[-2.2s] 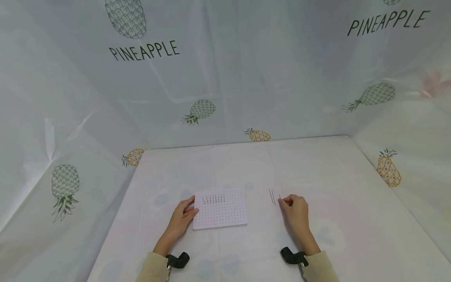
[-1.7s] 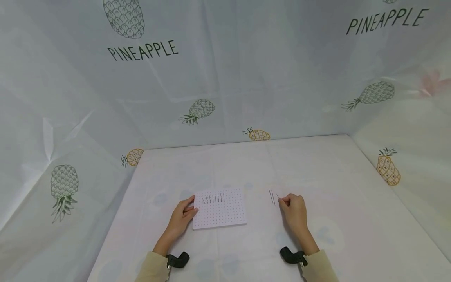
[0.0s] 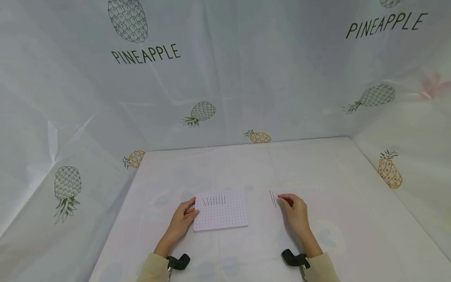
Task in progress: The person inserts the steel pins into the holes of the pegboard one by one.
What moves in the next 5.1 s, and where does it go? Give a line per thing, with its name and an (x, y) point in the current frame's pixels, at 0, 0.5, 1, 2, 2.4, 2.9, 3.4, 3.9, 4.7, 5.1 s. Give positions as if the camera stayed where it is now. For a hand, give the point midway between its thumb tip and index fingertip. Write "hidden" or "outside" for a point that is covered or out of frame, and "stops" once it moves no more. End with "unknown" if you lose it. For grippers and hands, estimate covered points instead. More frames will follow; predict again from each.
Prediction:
thin steel pin: (281, 197) (281, 195) (279, 194) (261, 191) (248, 192) (233, 194) (228, 196) stops
right hand: (283, 200) (283, 198) (281, 196) (263, 191) (250, 192) (235, 194) (229, 196) (227, 199) (227, 202) (231, 201)

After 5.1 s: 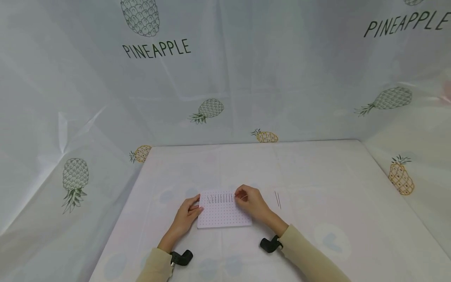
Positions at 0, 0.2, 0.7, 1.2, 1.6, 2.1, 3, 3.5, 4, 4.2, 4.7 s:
right hand: (236, 200) (240, 198) (252, 191) (267, 190) (279, 194) (284, 200) (284, 204) (283, 205) (283, 206) (284, 206) (286, 202)

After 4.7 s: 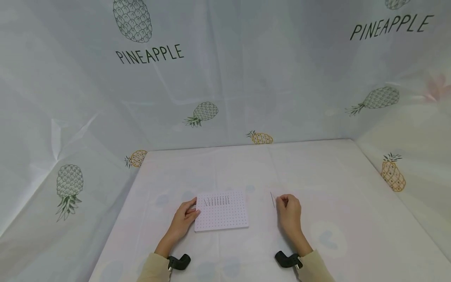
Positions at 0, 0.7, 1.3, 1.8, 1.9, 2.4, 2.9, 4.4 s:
thin steel pin: (280, 198) (278, 193) (272, 190) (260, 189) (257, 189) (244, 190) (235, 191) (230, 198)
right hand: (282, 202) (280, 195) (274, 192) (262, 190) (259, 189) (246, 190) (237, 190) (231, 200)

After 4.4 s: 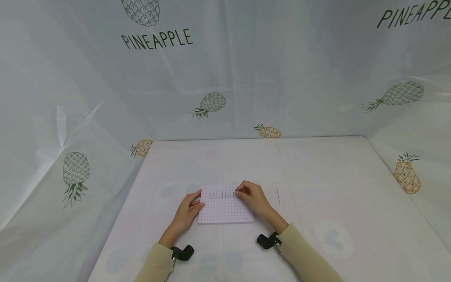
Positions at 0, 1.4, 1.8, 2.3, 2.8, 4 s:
right hand: (237, 195) (244, 194) (257, 188) (270, 187) (280, 193) (282, 200)

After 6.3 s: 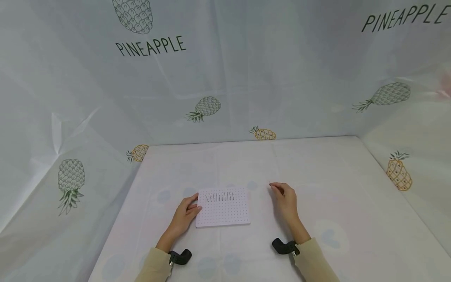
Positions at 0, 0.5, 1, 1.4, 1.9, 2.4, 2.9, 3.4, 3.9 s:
thin steel pin: (271, 186) (266, 184) (261, 184) (256, 184) (247, 188) (238, 193) (236, 194) (235, 195) hidden
right hand: (274, 188) (269, 187) (263, 186) (259, 185) (249, 188) (240, 195) (238, 197) (237, 199) unknown

